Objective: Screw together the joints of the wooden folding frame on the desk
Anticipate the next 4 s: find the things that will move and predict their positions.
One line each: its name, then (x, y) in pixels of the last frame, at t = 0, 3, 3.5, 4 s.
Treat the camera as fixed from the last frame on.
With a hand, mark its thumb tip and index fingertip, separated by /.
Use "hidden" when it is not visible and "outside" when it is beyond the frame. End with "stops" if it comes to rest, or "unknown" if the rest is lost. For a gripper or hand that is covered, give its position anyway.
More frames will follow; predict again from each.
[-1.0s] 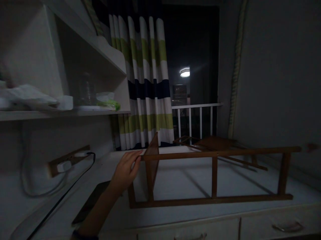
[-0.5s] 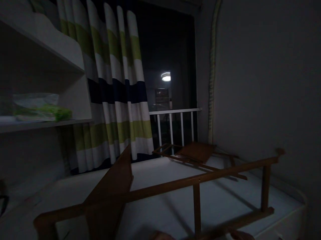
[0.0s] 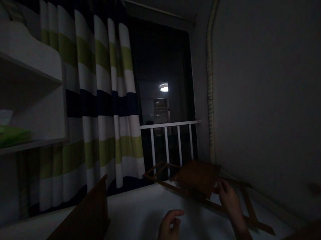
wooden shelf panel: (198, 176) hidden hidden (182, 173)

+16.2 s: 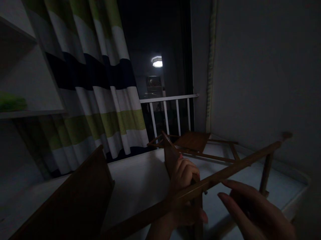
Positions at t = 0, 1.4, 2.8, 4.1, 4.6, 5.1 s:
ladder-shaped wooden frame with attached shelf: (197, 210) (193, 215) (190, 212) stops
wooden shelf panel: (173, 163) (171, 184) stops
left hand: (209, 230)/(200, 185) (192, 182)/(200, 188) stops

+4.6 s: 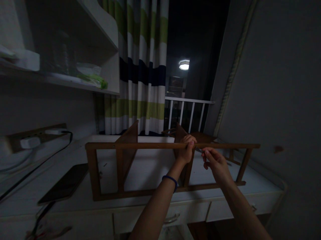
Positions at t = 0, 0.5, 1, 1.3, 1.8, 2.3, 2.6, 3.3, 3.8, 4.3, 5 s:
left hand: (191, 141)/(195, 146) (191, 141)/(196, 146) (191, 141)/(196, 146) (191, 141)/(196, 146) (191, 141)/(195, 146) (194, 147)/(196, 146) (193, 155)/(195, 145) (193, 155)/(194, 145) (193, 155)/(194, 145) (195, 153)/(194, 144) (191, 155)/(194, 144)
right hand: (206, 151)/(203, 151) (205, 149)/(203, 150) (206, 149)/(203, 150) (206, 149)/(203, 149) (206, 149)/(202, 150) (206, 150)/(201, 151) (204, 150)/(201, 152) (202, 154)/(202, 153) (201, 158)/(199, 156) (197, 161)/(191, 155) (199, 143)/(202, 141)

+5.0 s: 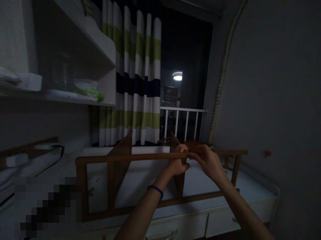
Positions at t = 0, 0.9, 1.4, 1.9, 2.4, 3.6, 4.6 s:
right hand: (192, 152)/(195, 150) (187, 165)/(187, 173) (183, 155)/(183, 168) (189, 151)/(185, 161) (196, 153)/(192, 159) (191, 159)/(186, 154) (193, 172)/(189, 174)

